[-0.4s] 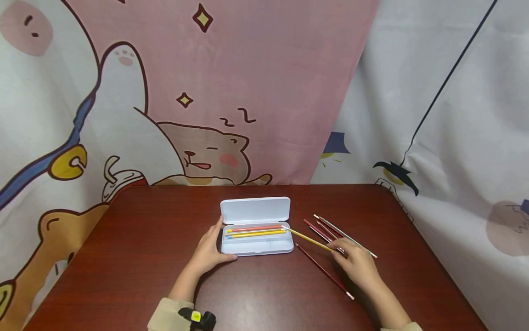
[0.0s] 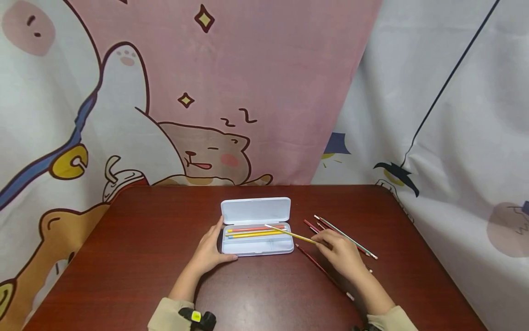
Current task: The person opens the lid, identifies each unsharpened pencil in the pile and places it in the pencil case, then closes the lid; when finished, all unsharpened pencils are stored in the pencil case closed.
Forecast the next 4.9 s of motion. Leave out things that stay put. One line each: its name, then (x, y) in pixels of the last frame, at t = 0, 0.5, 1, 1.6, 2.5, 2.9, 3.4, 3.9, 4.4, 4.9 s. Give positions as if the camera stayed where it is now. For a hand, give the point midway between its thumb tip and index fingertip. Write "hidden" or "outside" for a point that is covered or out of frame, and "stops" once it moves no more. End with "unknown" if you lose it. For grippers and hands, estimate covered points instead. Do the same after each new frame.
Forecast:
yellow unsharpened pencil: (297, 236) (276, 232) (263, 232) (257, 234) stops
right hand: (320, 243) (300, 235) (286, 233) (279, 234) (284, 233) (301, 235) (328, 243) (347, 252) (354, 261) (353, 262)

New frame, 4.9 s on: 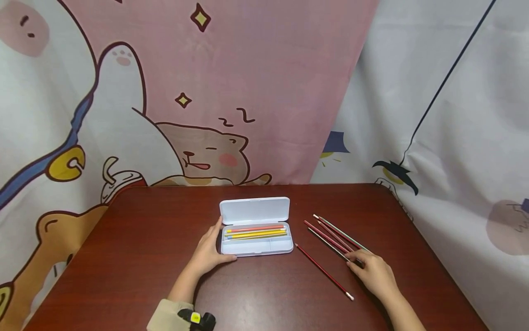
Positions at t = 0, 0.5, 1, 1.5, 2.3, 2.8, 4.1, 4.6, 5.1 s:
black and silver striped pencil: (338, 252) (334, 249) (326, 245) (309, 239) (275, 231) (262, 232) (257, 235) stops
right hand: (353, 261) (353, 258) (345, 254) (329, 246) (296, 234) (283, 232) (275, 235) (284, 232) (310, 237)

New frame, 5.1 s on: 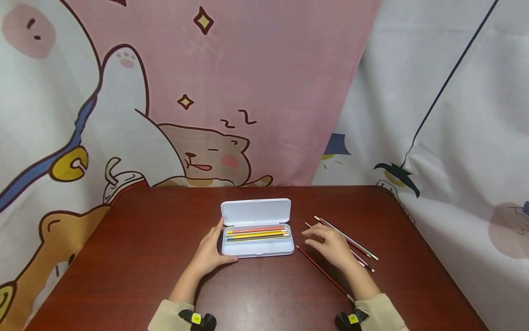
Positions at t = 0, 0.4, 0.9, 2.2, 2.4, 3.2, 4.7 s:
pink striped unsharpened pencil: (335, 245) (335, 245) (335, 245) (329, 242) (326, 240) (293, 236) (257, 234)
right hand: (311, 239) (331, 245) (348, 252) (350, 252) (347, 250) (315, 242) (277, 234)

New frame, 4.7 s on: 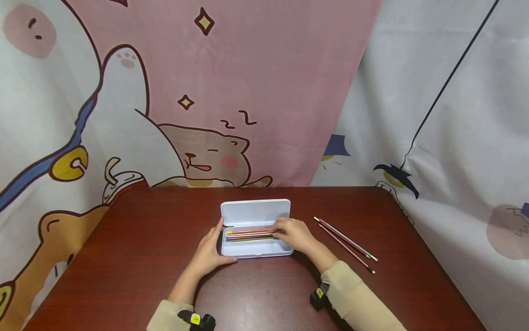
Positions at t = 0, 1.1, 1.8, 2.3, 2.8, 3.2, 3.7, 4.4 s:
left hand: (235, 239) (235, 239) (234, 239) (234, 239) (235, 234) (237, 246) (241, 260) (244, 266)
right hand: (277, 235) (280, 211) (282, 204) (282, 210) (284, 224) (287, 239) (288, 254) unknown

